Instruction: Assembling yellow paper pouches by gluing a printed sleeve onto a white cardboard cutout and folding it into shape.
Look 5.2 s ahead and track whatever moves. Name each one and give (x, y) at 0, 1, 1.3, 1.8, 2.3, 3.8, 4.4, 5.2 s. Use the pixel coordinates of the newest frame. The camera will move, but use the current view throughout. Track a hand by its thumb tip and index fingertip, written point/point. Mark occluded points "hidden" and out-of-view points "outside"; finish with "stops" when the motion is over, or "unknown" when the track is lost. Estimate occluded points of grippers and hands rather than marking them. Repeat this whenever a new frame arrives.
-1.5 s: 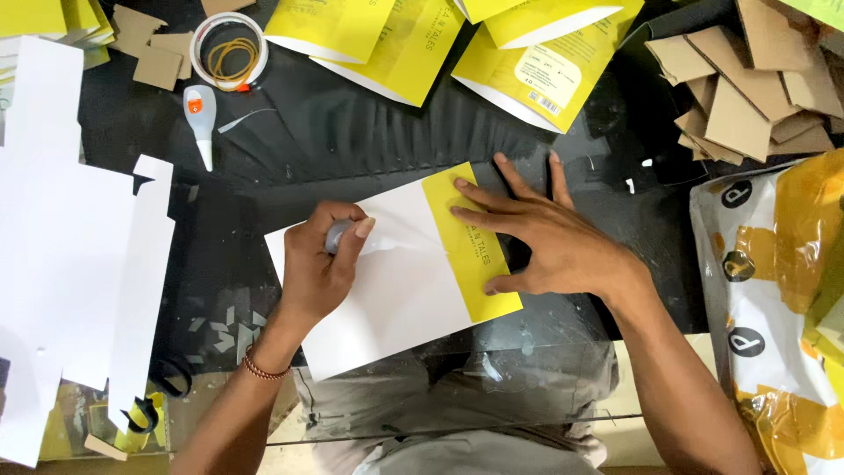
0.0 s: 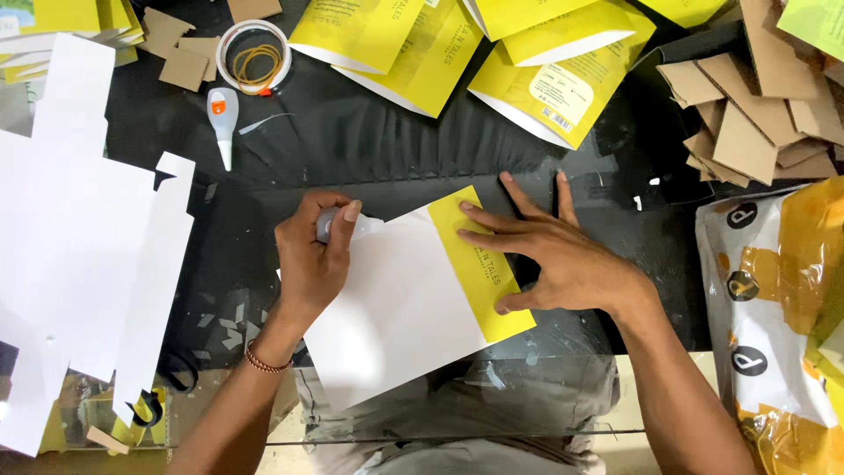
yellow printed paper sleeve with white inside: (409, 298) (408, 303) (408, 303) (394, 290) (390, 321) (432, 313) (430, 300) (429, 298)
small white glue bottle with long nozzle: (342, 226) (342, 228) (335, 219) (251, 166) (247, 188) (252, 195) stops
left hand: (354, 208)/(349, 211) (350, 209)/(347, 213) (342, 204)/(342, 205) (250, 170)/(261, 145) (270, 182)/(252, 170) (402, 379)/(379, 308) (418, 311)/(415, 250) (436, 301)/(424, 248)
right hand: (500, 311)/(458, 233) (502, 313)/(456, 239) (503, 314)/(456, 239) (477, 329)/(455, 240) (485, 348)/(479, 308) (472, 353)/(461, 277) (475, 339)/(456, 264) (479, 306)/(456, 271)

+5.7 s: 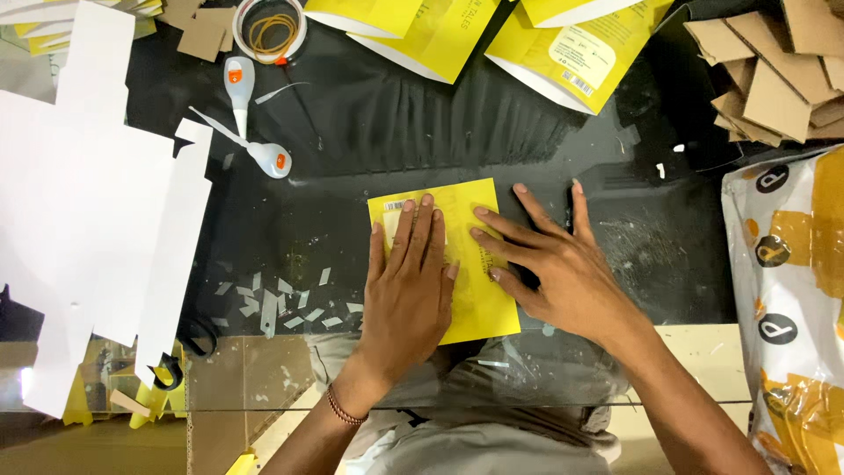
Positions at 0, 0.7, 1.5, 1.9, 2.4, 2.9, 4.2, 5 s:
yellow printed paper sleeve with white inside: (443, 263) (444, 263) (444, 262) (445, 262) (445, 262) (445, 263) (445, 266) (464, 238)
left hand: (451, 263)/(440, 211) (453, 264)/(440, 212) (453, 265)/(438, 211) (451, 265)/(438, 211) (452, 263)/(437, 211) (451, 264)/(438, 211) (440, 205)/(420, 161) (364, 258)/(370, 254)
right hand: (496, 271)/(471, 235) (496, 272)/(472, 236) (497, 271)/(473, 236) (496, 271)/(472, 236) (495, 271)/(470, 233) (495, 270)/(471, 232) (508, 312)/(497, 297) (552, 304)/(563, 270)

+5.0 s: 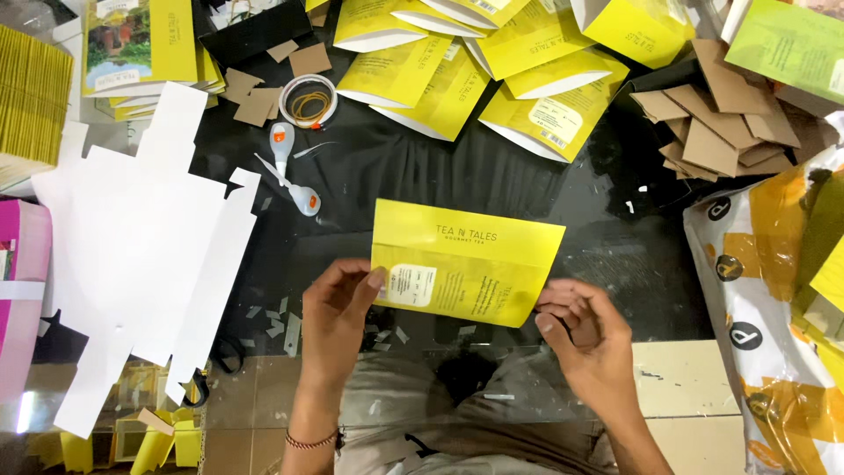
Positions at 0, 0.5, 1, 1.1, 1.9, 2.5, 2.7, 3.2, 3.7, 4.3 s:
yellow printed paper sleeve with white inside: (464, 261) (476, 277) (467, 291) (469, 293) (471, 288) (464, 292) (460, 295) (455, 299) (487, 293) (460, 320)
left hand: (380, 275)/(385, 273) (395, 306)/(397, 296) (424, 305)/(411, 284) (418, 303)/(412, 287) (394, 297)/(413, 302) (384, 300)/(394, 302) (381, 301)/(391, 304) (379, 299)/(388, 308) (371, 318)/(367, 282) (487, 355)/(486, 307)
right hand: (542, 316)/(549, 285) (521, 301)/(519, 277) (507, 305)/(505, 291) (510, 304)/(506, 289) (528, 292)/(523, 274) (531, 292)/(525, 282) (528, 294)/(523, 295) (540, 295)/(533, 290) (541, 298)/(543, 289) (492, 382)/(486, 351)

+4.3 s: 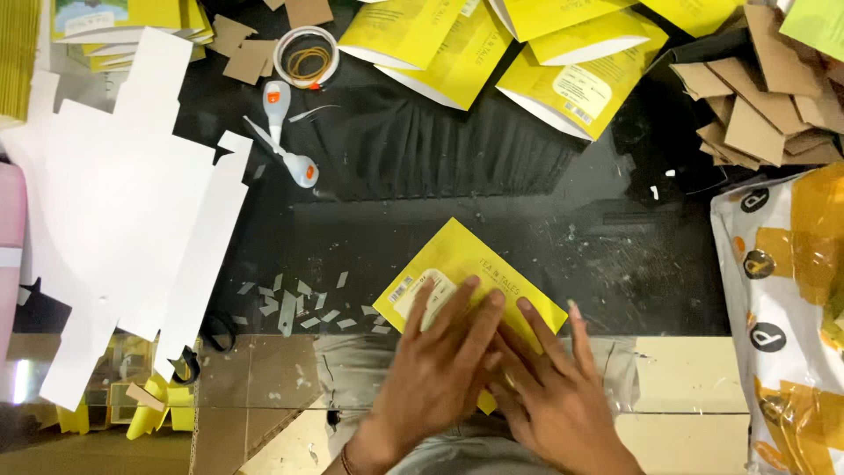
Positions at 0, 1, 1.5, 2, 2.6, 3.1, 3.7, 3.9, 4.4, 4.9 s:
yellow printed paper sleeve with white inside: (468, 310) (477, 308) (476, 319) (466, 338) (461, 320) (457, 323) (477, 334) stops
left hand: (496, 350)/(498, 301) (464, 308)/(426, 245) (410, 301)/(394, 279) (403, 295)/(380, 247) (427, 328)/(385, 259) (431, 323)/(382, 258) (446, 339)/(410, 260) (449, 341)/(416, 260) stops
right hand: (498, 376)/(493, 343) (485, 378)/(493, 330) (491, 350)/(541, 269) (501, 335)/(510, 285) (491, 328)/(509, 266) (474, 336)/(501, 279) (512, 309)/(520, 310) (515, 302)/(515, 306) (517, 291)/(508, 300) (515, 295)/(515, 309)

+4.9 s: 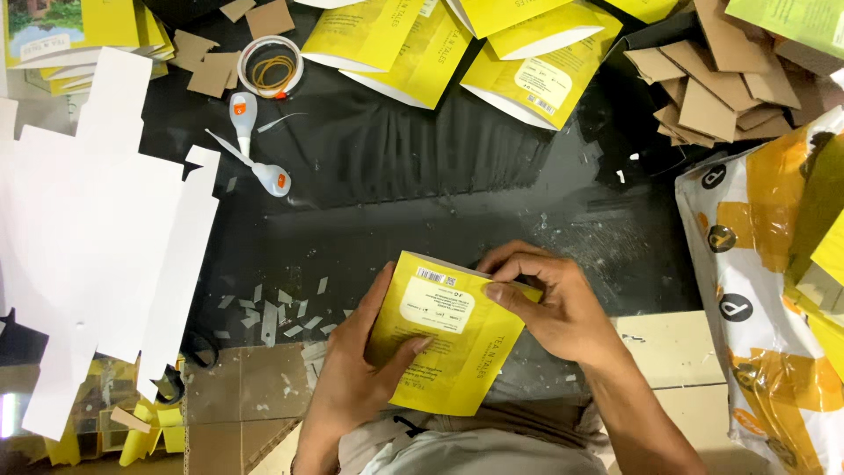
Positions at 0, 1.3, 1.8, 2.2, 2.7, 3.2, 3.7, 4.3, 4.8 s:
yellow printed paper sleeve with white inside: (452, 334) (443, 333) (441, 335) (442, 311) (444, 300) (442, 313) (440, 311) (442, 317) (434, 328)
left hand: (422, 340)/(391, 266) (414, 343)/(373, 264) (410, 343)/(372, 266) (422, 341)/(367, 267) (464, 359)/(368, 270) (426, 336)/(363, 268) (429, 335)/(363, 265) (422, 341)/(379, 269) (416, 374)/(408, 280)
right hand: (488, 287)/(489, 301) (488, 287)/(496, 292) (481, 288)/(487, 290) (485, 280)/(486, 291) (537, 278)/(510, 226) (470, 313)/(504, 239) (477, 316)/(503, 240) (456, 324)/(497, 235) (443, 343)/(488, 234)

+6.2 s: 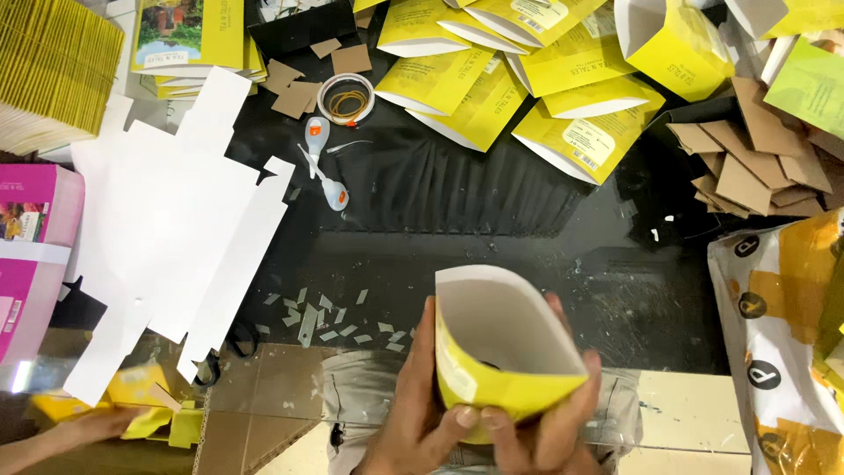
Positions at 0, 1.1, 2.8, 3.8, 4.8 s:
yellow printed paper sleeve with white inside: (501, 354) (530, 368) (509, 345) (518, 309) (517, 316)
left hand: (467, 405)/(434, 299) (469, 390)/(434, 334) (519, 426)/(469, 275) (495, 353)/(484, 269) (491, 311)/(462, 265)
right hand: (503, 364)/(565, 360) (641, 303)/(554, 260) unknown

